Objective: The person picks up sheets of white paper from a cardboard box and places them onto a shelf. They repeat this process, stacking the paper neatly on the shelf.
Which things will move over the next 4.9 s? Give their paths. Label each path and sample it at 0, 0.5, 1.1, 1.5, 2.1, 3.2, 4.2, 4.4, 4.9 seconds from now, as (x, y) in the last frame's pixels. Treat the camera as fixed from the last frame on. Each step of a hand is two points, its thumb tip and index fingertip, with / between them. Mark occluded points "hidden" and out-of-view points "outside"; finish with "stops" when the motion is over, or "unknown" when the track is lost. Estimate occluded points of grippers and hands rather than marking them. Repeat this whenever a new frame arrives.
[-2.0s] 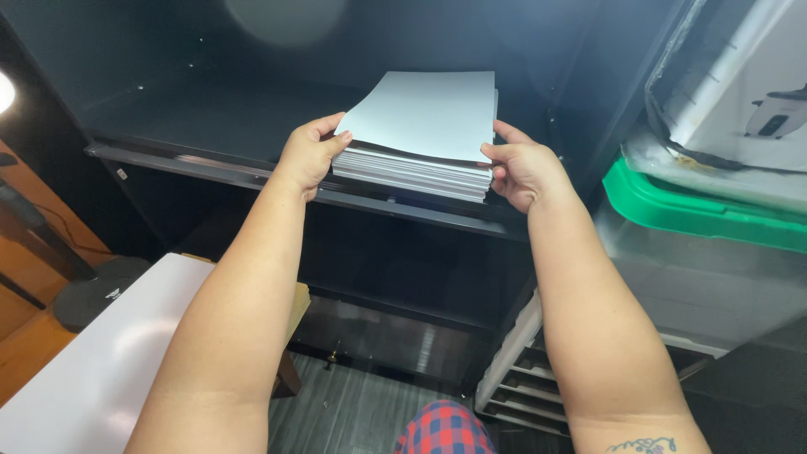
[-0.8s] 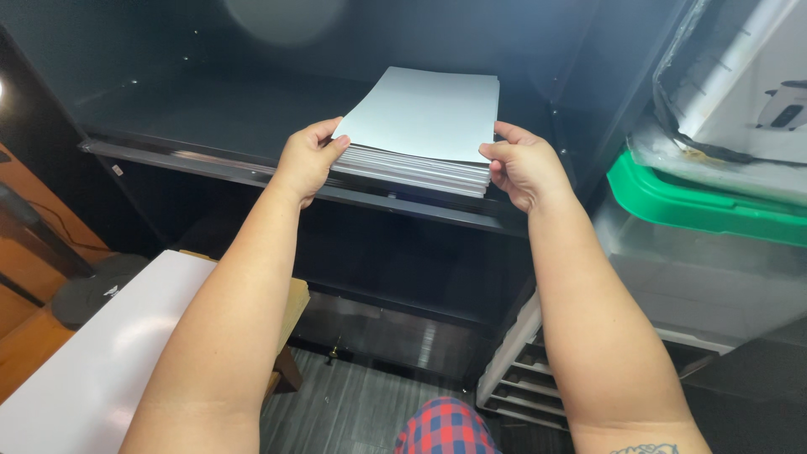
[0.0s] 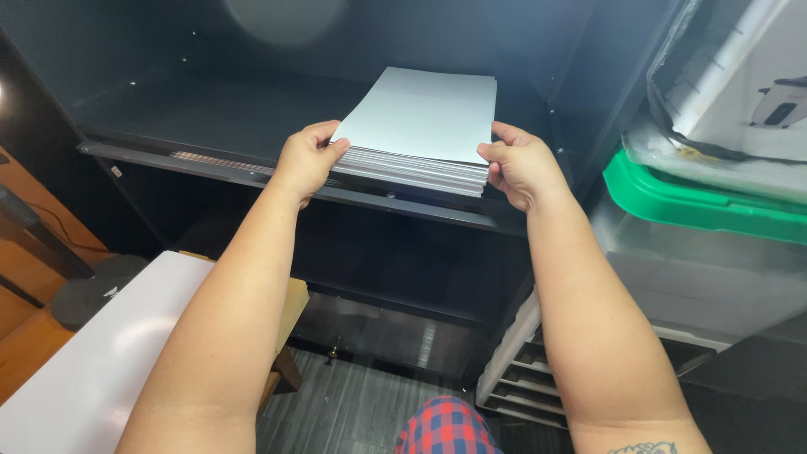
white paper sheet: (424, 110) (423, 113) (414, 125) stops
left hand: (350, 138)/(341, 123) (347, 141)/(336, 129) (338, 209)/(335, 178) (185, 397)/(179, 376) outside outside (3, 437)/outside (1, 440)/outside outside
right hand: (482, 152)/(498, 129) (479, 149)/(495, 139) (457, 192)/(461, 162) (364, 277)/(354, 275) outside/(147, 430) outside/(159, 423) outside/(163, 422) stops

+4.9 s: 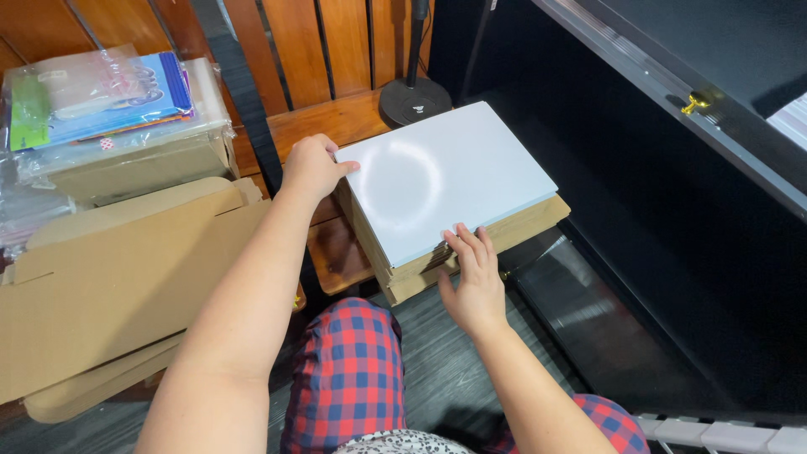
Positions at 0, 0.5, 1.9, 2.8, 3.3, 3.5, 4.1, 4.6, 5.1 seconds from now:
left hand: (356, 170)/(335, 153) (343, 167)/(331, 151) (388, 252)/(360, 210) (389, 229)/(389, 242) (398, 223)/(398, 235) (401, 233)/(401, 243) (372, 208)/(372, 207) (368, 181)/(351, 165) (370, 209)/(355, 189)
right hand: (444, 276)/(447, 236) (442, 277)/(446, 236) (440, 278)/(447, 235) (439, 262)/(449, 254) (419, 235)/(412, 250) (425, 238)/(425, 252) (438, 245)/(433, 251) (455, 266)/(472, 256) (476, 269)/(505, 245)

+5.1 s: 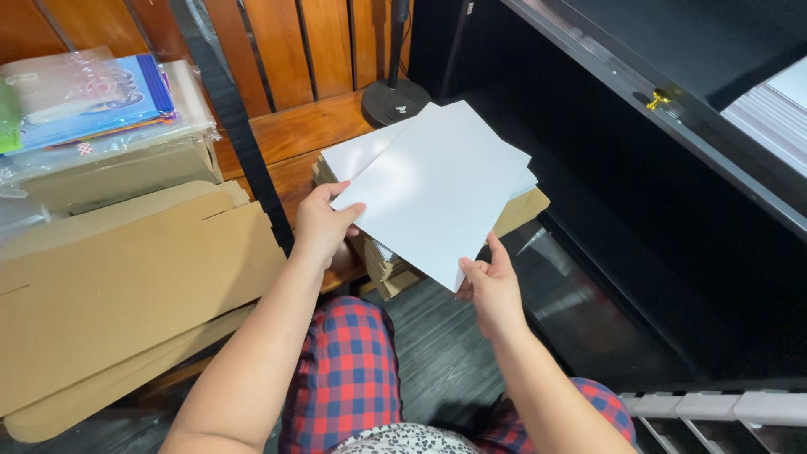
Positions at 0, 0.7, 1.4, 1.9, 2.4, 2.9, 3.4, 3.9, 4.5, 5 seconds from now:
white paper sheet: (434, 187) (442, 193) (438, 193) (438, 191) (450, 170) (565, 110) (792, 99) outside outside outside
left hand: (361, 208)/(344, 188) (382, 247)/(370, 236) (381, 230)/(366, 203) (379, 231)/(367, 207) (386, 220)/(372, 175) (458, 168)/(458, 102) (688, 142)/(703, 65) outside outside outside
right hand: (465, 262)/(492, 238) (504, 249)/(513, 217) (501, 252)/(508, 226) (504, 251)/(506, 230) (518, 234)/(525, 205) (654, 219)/(668, 172) outside outside outside outside

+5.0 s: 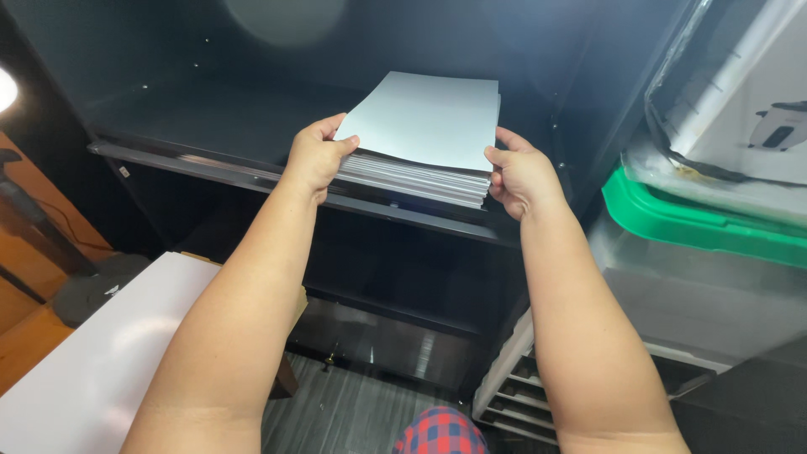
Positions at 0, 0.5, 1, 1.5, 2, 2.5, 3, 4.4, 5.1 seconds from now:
white paper sheet: (429, 117) (432, 122) (432, 122) (278, 186) stops
left hand: (364, 138)/(350, 117) (365, 141)/(350, 121) (367, 145)/(352, 128) (343, 154)/(345, 134) (370, 201)/(371, 151) (229, 373)/(222, 337) outside/(102, 437) outside/(96, 443) outside
right hand: (487, 149)/(496, 132) (487, 152)/(497, 136) (487, 155)/(495, 145) (486, 174)/(487, 159) (471, 200)/(471, 178) (381, 276)/(377, 273) (224, 410)/(210, 388) outside/(148, 429) outside/(146, 429)

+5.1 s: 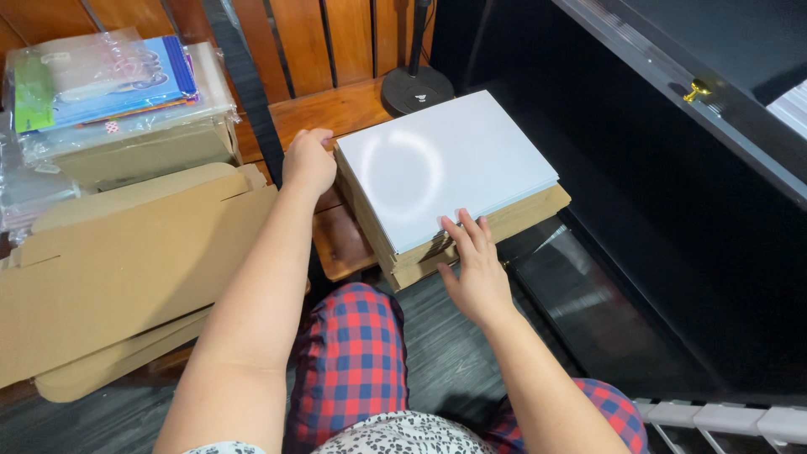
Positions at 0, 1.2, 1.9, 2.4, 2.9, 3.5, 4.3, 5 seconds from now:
white paper sheet: (445, 165) (447, 162) (445, 157) (448, 157) (451, 161) (458, 173) stops
left hand: (332, 156)/(332, 138) (365, 153)/(362, 152) (398, 214)/(401, 219) (406, 211)/(402, 216) (388, 193)/(379, 189) (377, 193)/(343, 170) (397, 236)/(371, 220) (392, 228)/(381, 203)
right hand: (441, 269)/(443, 221) (440, 270)/(444, 219) (426, 259)/(427, 251) (420, 222)/(419, 234) (418, 233)/(417, 247) (452, 257)/(449, 275) (506, 248)/(500, 263) (518, 243)/(524, 228)

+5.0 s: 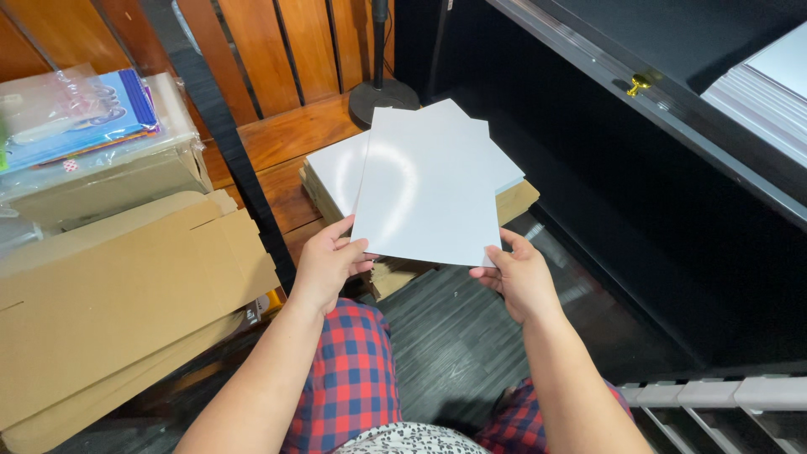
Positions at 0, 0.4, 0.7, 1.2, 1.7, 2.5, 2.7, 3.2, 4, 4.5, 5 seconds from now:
white paper sheet: (427, 183) (430, 182) (445, 164) (623, 68) outside outside outside outside outside outside outside
left hand: (364, 242)/(352, 218) (367, 238)/(354, 208) (370, 228)/(358, 190) (470, 170)/(457, 96) (686, 83)/(688, 22) outside/(802, 14) (801, 60)/(792, 24) outside/(802, 26) outside/(800, 30) (795, 67)/(781, 41) (757, 78)/(780, 40)
right hand: (489, 245)/(495, 230) (494, 246)/(504, 224) (508, 241)/(517, 212) (684, 210)/(692, 168) outside outside outside outside outside outside outside

